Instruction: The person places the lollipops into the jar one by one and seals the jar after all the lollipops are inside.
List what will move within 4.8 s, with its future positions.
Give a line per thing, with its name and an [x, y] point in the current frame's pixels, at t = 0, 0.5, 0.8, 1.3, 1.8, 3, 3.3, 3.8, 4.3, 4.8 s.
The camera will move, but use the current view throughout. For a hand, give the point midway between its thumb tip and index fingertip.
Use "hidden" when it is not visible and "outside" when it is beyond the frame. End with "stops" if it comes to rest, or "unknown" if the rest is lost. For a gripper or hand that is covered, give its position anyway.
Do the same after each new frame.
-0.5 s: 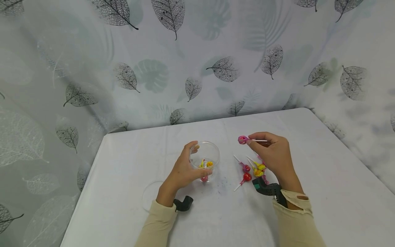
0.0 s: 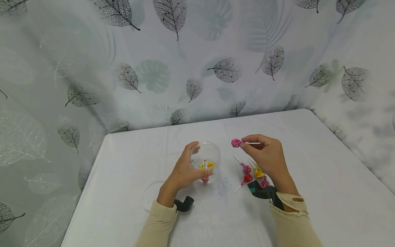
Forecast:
pink lollipop: [237, 143] [231, 145] [228, 146] [220, 149] [217, 152] [212, 157] [211, 158] [211, 159] [211, 171] [211, 171]
right hand: [243, 142] [236, 144] [235, 145] [227, 149] [223, 151] [217, 156] [217, 156] [216, 157] [218, 156] [240, 146]

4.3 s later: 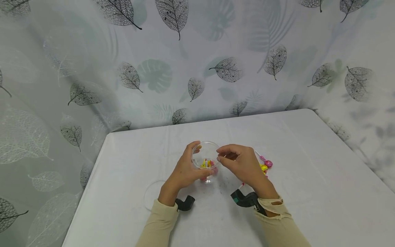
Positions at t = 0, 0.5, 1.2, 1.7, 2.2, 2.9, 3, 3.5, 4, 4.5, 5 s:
pink lollipop: [268, 163] [268, 163] [268, 163] [263, 158] [264, 158] [263, 153] [262, 150] [257, 147] [252, 146] [248, 145] [244, 145]
right hand: [219, 155] [242, 145] [264, 149] [264, 157] [265, 161] [267, 150] [267, 149] [262, 144] [258, 142] [254, 142] [251, 142]

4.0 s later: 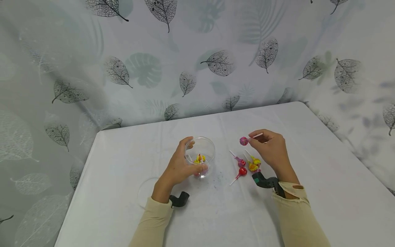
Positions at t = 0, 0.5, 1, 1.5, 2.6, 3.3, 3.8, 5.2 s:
pink lollipop: [244, 141] [240, 140] [237, 140] [235, 140] [232, 141] [227, 143] [223, 144] [213, 148]
right hand: [250, 137] [246, 137] [244, 137] [242, 137] [239, 138] [234, 140] [232, 142] [221, 146]

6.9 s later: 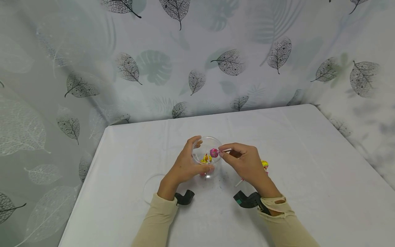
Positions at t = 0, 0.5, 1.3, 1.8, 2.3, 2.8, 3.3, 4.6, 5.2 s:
yellow lollipop: [265, 164] [265, 164] [265, 164] [262, 162] [263, 158] [264, 154] [260, 148] [256, 140] [251, 137]
right hand: [221, 152] [224, 150] [260, 150] [262, 160] [264, 156] [266, 148] [264, 144] [264, 135] [261, 133]

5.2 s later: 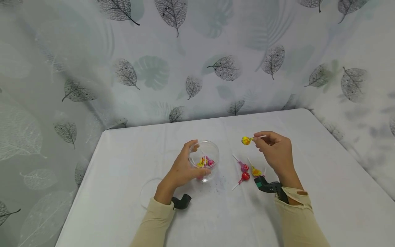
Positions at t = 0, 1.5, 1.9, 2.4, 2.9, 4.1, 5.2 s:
yellow lollipop: [246, 140] [233, 140] [229, 143] [226, 144] [221, 147] [212, 153] [214, 170]
right hand: [256, 136] [244, 136] [239, 138] [235, 139] [230, 142] [219, 149] [220, 148]

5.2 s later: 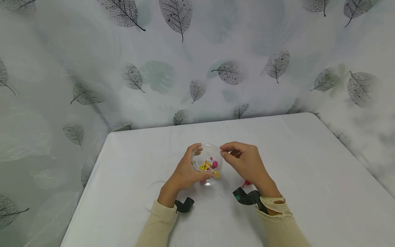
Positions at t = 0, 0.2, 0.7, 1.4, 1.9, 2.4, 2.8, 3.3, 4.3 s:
pink lollipop: hidden hidden [265, 187] [268, 179] [268, 177] [266, 160] [266, 155] [263, 151] [252, 148]
right hand: [223, 152] [234, 149] [264, 159] [270, 173] [274, 164] [280, 152] [281, 146] [278, 141] [267, 140]

